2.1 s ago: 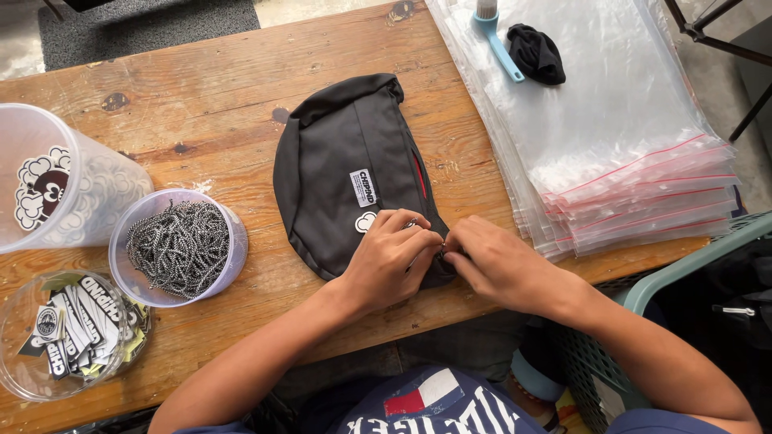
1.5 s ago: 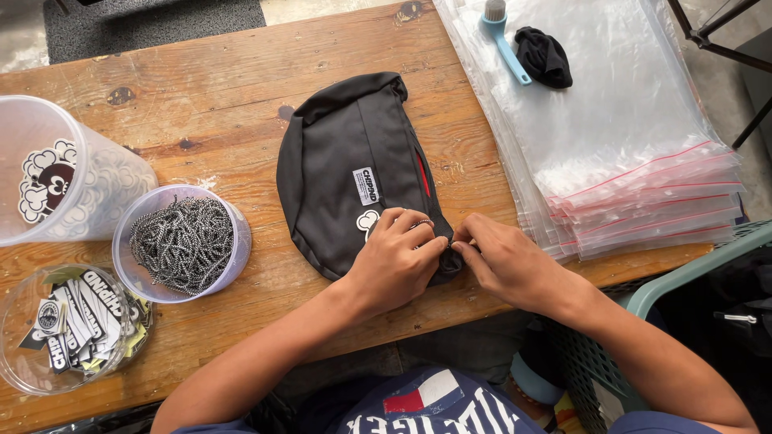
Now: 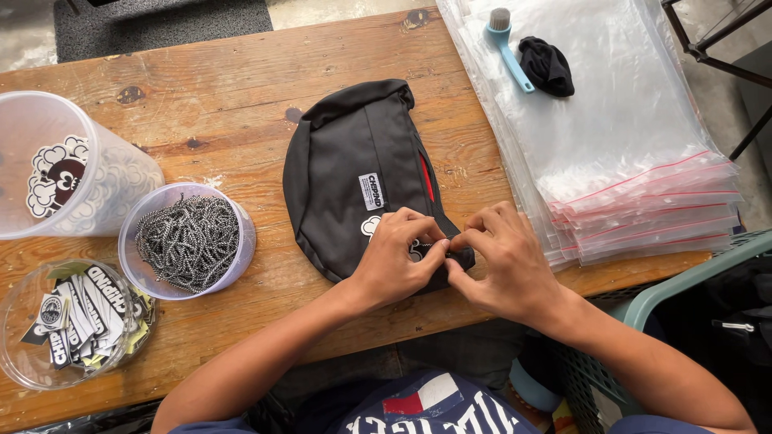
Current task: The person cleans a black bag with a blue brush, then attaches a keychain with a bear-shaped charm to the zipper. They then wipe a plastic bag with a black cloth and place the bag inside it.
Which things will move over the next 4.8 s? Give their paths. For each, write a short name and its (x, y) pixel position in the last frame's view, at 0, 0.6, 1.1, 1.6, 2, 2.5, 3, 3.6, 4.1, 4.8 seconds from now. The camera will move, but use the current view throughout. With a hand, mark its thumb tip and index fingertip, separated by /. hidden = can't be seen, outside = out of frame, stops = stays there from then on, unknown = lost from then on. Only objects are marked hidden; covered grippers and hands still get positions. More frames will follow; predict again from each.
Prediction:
right hand: (452, 258)/(456, 252) (459, 254)/(464, 253) (448, 258)/(451, 247) (458, 254)/(454, 251) (450, 259)/(453, 255) (464, 227)/(463, 226) (465, 223)/(466, 222) (455, 228)/(462, 226) (453, 227)/(460, 225) (455, 268)/(465, 225)

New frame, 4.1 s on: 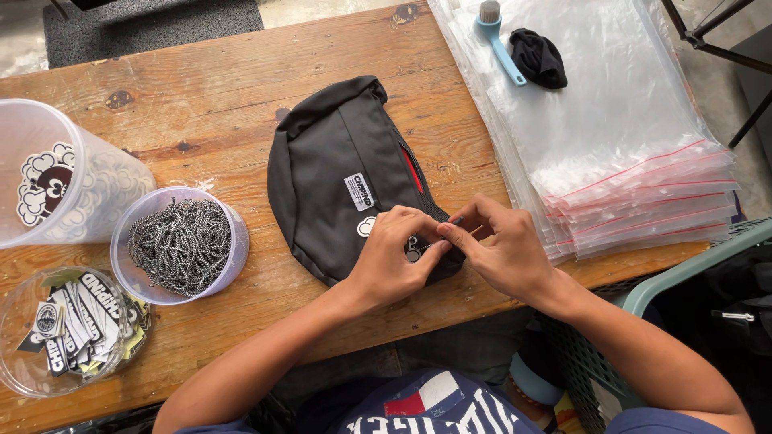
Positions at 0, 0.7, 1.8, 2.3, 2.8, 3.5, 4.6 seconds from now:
bear-shaped charm keychain: (387, 239) (385, 239) (383, 239) (386, 239) (392, 241) (403, 245) (415, 245)
left hand: (446, 246)/(444, 237) (440, 243)/(438, 243) (436, 239)/(438, 236) (440, 237)/(437, 221) (393, 228)/(422, 212) (415, 237)/(410, 240) (427, 224)/(433, 222)
right hand: (444, 224)/(451, 222) (449, 265)/(457, 222) (454, 247)/(457, 250) (460, 245)/(461, 249) (463, 233)/(452, 220) (444, 233)/(436, 225) (442, 212)/(437, 203)

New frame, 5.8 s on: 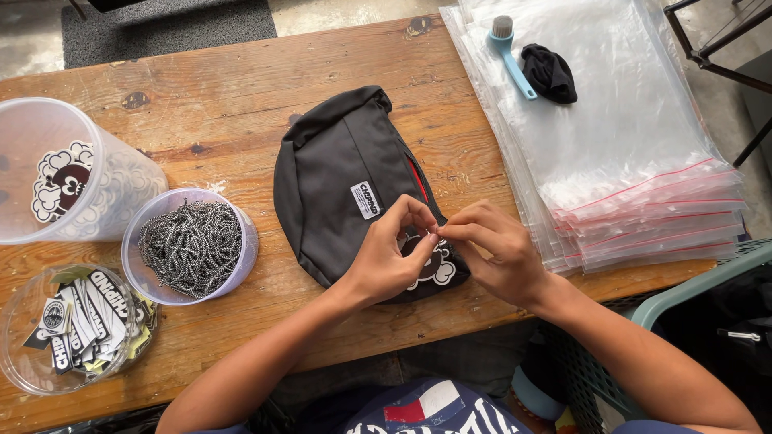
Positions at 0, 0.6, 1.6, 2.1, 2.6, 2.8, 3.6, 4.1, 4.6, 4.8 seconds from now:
left hand: (436, 239)/(434, 225) (438, 242)/(430, 229) (442, 238)/(449, 237) (438, 244)/(436, 251) (437, 238)/(438, 248) (441, 237)/(444, 244) stops
right hand: (448, 234)/(440, 238) (450, 236)/(445, 233) (453, 233)/(451, 238) (452, 239)/(453, 242) (451, 243)/(453, 248) (449, 247)/(450, 251) (454, 237)/(449, 248) (451, 244)/(450, 246) (460, 246)/(448, 256) (456, 241)/(450, 255)

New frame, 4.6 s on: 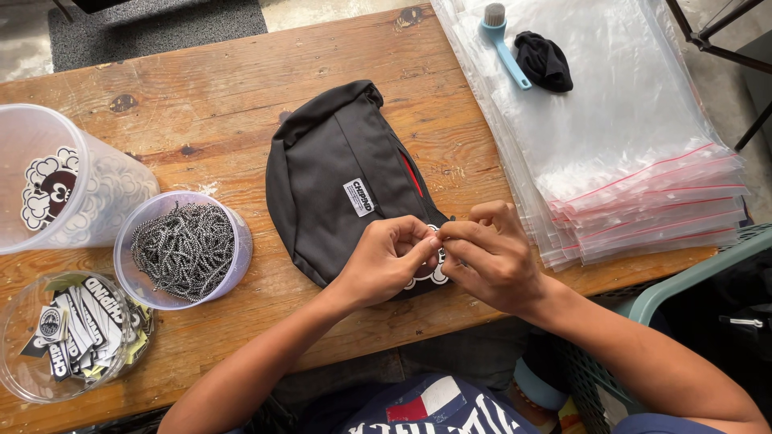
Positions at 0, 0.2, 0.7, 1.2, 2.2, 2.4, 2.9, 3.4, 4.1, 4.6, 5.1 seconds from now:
right hand: (455, 242)/(443, 253) (451, 238)/(446, 252) (448, 239)/(450, 246) (448, 238)/(444, 242) (452, 235)/(450, 241) (456, 234)/(453, 240) (454, 231)/(451, 235) (451, 232)/(448, 233) (450, 229)/(450, 229) (451, 233)/(446, 240) (451, 237)/(447, 241)

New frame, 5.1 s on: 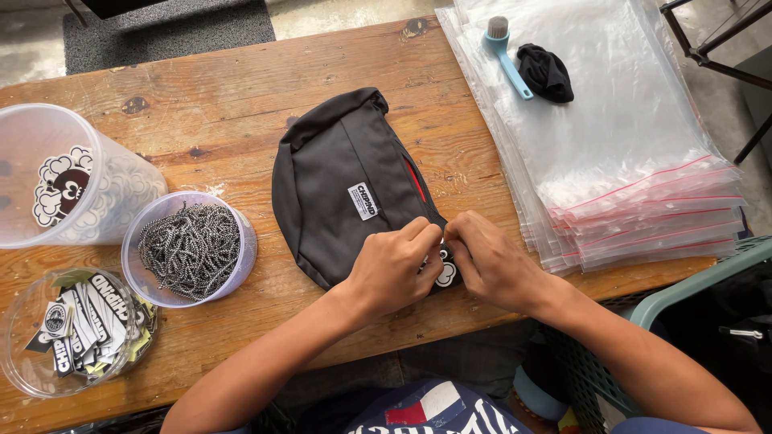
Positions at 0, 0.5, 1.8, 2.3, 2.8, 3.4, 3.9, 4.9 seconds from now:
black zippered pouch: (359, 193) (359, 193) (349, 199) (381, 185) (741, 302) (692, 430) (670, 411) (653, 353)
bear-shaped charm keychain: (428, 263) (426, 263) (378, 244) (345, 223) (633, 250) (648, 370) (642, 359) (645, 353)
left hand: (433, 249)/(431, 250) (428, 253)/(425, 238) (407, 325)/(404, 273) (322, 260)/(306, 253) (613, 231)/(624, 231) (641, 348)/(660, 336) (701, 323)/(703, 314) (541, 182)/(544, 189)
right hand: (451, 241)/(447, 245) (441, 278)/(431, 225) (327, 120)/(310, 77) (464, 110)/(492, 132) outside outside (725, 411)/(737, 409) (499, 75)/(525, 77)

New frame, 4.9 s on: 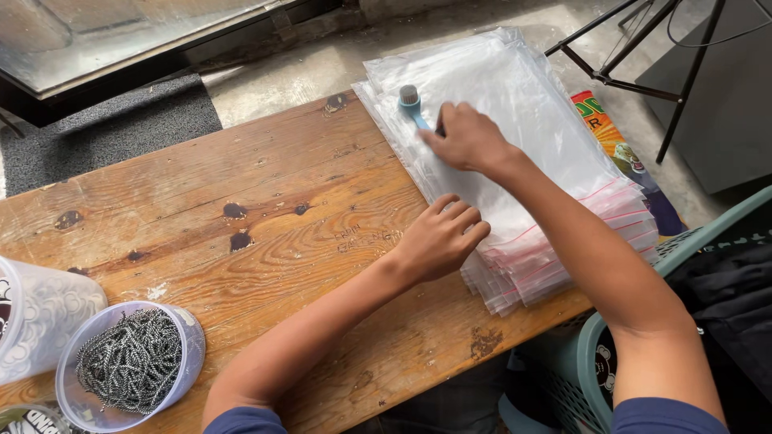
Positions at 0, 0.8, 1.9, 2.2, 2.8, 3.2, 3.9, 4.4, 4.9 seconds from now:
black cloth: (449, 125) (503, 142) (354, 245) (325, 216) (306, 350) (289, 330) (249, 254) (305, 294) (329, 144)
clear plastic zip bag: (507, 169) (448, 192) (341, 262) (338, 257) (322, 268) (330, 259) (331, 253) (324, 258) (339, 252)
blue brush: (417, 117) (468, 125) (484, 139) stops
left hand: (473, 227)/(477, 233) (411, 266)/(409, 269) (295, 314)/(308, 293) (285, 303)/(291, 281) (267, 299)/(266, 268) (266, 339)/(248, 271) (300, 335)/(252, 276) (296, 342)/(260, 277) (299, 332)/(282, 277)
right hand: (420, 135)/(445, 131) (472, 144)/(494, 146) (375, 253)/(341, 240) (334, 221)/(318, 208) (323, 354)/(307, 344) (289, 331)/(277, 320) (256, 248)/(243, 242) (311, 293)/(298, 286) (340, 138)/(332, 130)

